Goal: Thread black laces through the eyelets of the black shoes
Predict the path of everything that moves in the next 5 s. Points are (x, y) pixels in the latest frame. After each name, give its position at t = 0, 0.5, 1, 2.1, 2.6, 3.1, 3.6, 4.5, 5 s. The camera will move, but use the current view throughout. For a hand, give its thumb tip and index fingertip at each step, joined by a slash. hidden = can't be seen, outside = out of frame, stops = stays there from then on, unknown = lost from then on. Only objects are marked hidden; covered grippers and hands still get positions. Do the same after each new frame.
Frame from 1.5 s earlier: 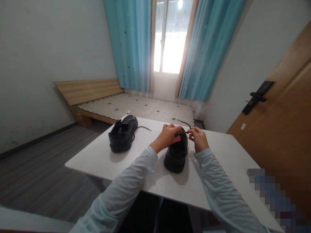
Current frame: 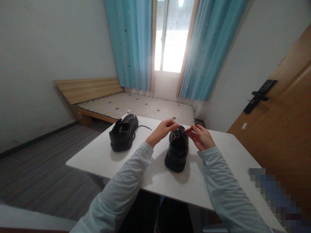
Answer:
black shoelace: (181, 132) (181, 133) (180, 135) (180, 136) (182, 137) (182, 138) (183, 139) (182, 134) (182, 134)
left hand: (180, 125)/(177, 128) (174, 118)/(173, 123) (172, 117)/(170, 122) (173, 119)/(168, 123) (180, 129)/(177, 130) (179, 137)/(177, 135) (178, 137)/(177, 135) (177, 137)/(179, 136) (174, 135)/(177, 137)
right hand: (192, 125)/(194, 128) (192, 125)/(193, 128) (190, 126)/(194, 129) (188, 131)/(191, 132) (187, 130)/(192, 133) (184, 141)/(190, 142) (185, 141)/(189, 147) (186, 131)/(182, 131) (186, 134)/(180, 131)

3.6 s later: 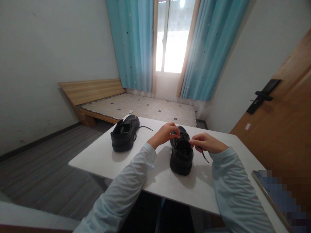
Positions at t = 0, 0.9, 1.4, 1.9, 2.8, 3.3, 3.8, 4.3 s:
black shoelace: (186, 140) (185, 135) stops
left hand: (180, 138)/(180, 136) (180, 138)/(181, 137) (177, 136)/(179, 138) (178, 135)/(180, 135) (184, 134)/(184, 134) (186, 134)/(185, 134) (184, 136)/(184, 135) (183, 136)/(183, 136)
right hand: (188, 142)/(192, 148) (189, 132)/(185, 132) (189, 135)/(183, 132) (190, 136)/(183, 132) (187, 137)/(182, 132) (187, 138)/(181, 134) (186, 135)/(184, 136) (186, 135)/(187, 135)

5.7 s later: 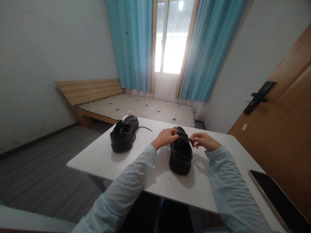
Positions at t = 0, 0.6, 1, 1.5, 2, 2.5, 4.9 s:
left hand: (177, 136)/(175, 139) (176, 136)/(174, 139) (175, 137)/(174, 140) (176, 136)/(175, 138) (176, 132)/(174, 136) (174, 131)/(173, 135) (173, 132)/(170, 134)
right hand: (191, 141)/(192, 142) (191, 143)/(191, 143) (190, 144)/(191, 144) (189, 142)/(191, 142) (183, 145)/(187, 140) (187, 149)/(189, 154) unknown

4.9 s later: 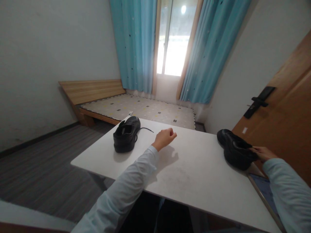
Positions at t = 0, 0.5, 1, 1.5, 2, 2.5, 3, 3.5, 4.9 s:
black shoe without laces: (126, 135) (126, 135) (126, 135) (126, 135) (126, 135) (127, 134) (129, 133) (151, 131) (184, 151)
left hand: (174, 133)/(172, 136) (174, 133)/(172, 136) (173, 135)/(172, 137) (165, 131)/(163, 131) (133, 134)/(131, 127) (128, 143)/(128, 135) (131, 139)/(130, 133) (153, 145)/(152, 140) (192, 172)/(191, 162)

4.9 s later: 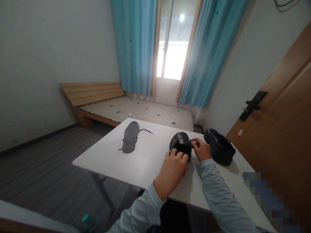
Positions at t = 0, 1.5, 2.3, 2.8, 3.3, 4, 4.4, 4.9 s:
black shoe without laces: (180, 150) (180, 157) stops
gray insole: (130, 137) (136, 136) (167, 135) (191, 145) (195, 155) (193, 156) (191, 161) (190, 169)
left hand: (187, 169)/(186, 160) (139, 148)/(140, 144) (164, 139)/(166, 137) (199, 162)/(200, 161) (213, 189)/(215, 182) (184, 127)/(187, 121) (181, 128)/(185, 125) (179, 134)/(184, 134)
right hand: (193, 142)/(190, 142) (193, 142)/(190, 142) (197, 138)/(195, 138) (201, 136)/(197, 136) (197, 140)/(199, 137) (194, 142)/(196, 138) (193, 141)/(194, 139) (192, 142)/(191, 141)

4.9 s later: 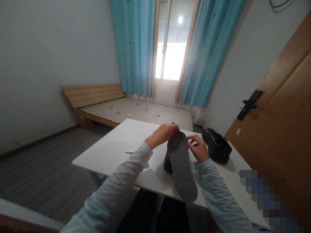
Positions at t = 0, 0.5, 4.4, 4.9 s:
black shoe without laces: (172, 157) (179, 158) (170, 152) (169, 152)
gray insole: (181, 164) (168, 166) hidden hidden
left hand: (174, 132)/(179, 133) (176, 139)/(184, 138) unknown
right hand: (186, 140)/(185, 140) (182, 146)/(180, 139) (179, 138)/(177, 139) (179, 137)/(176, 138)

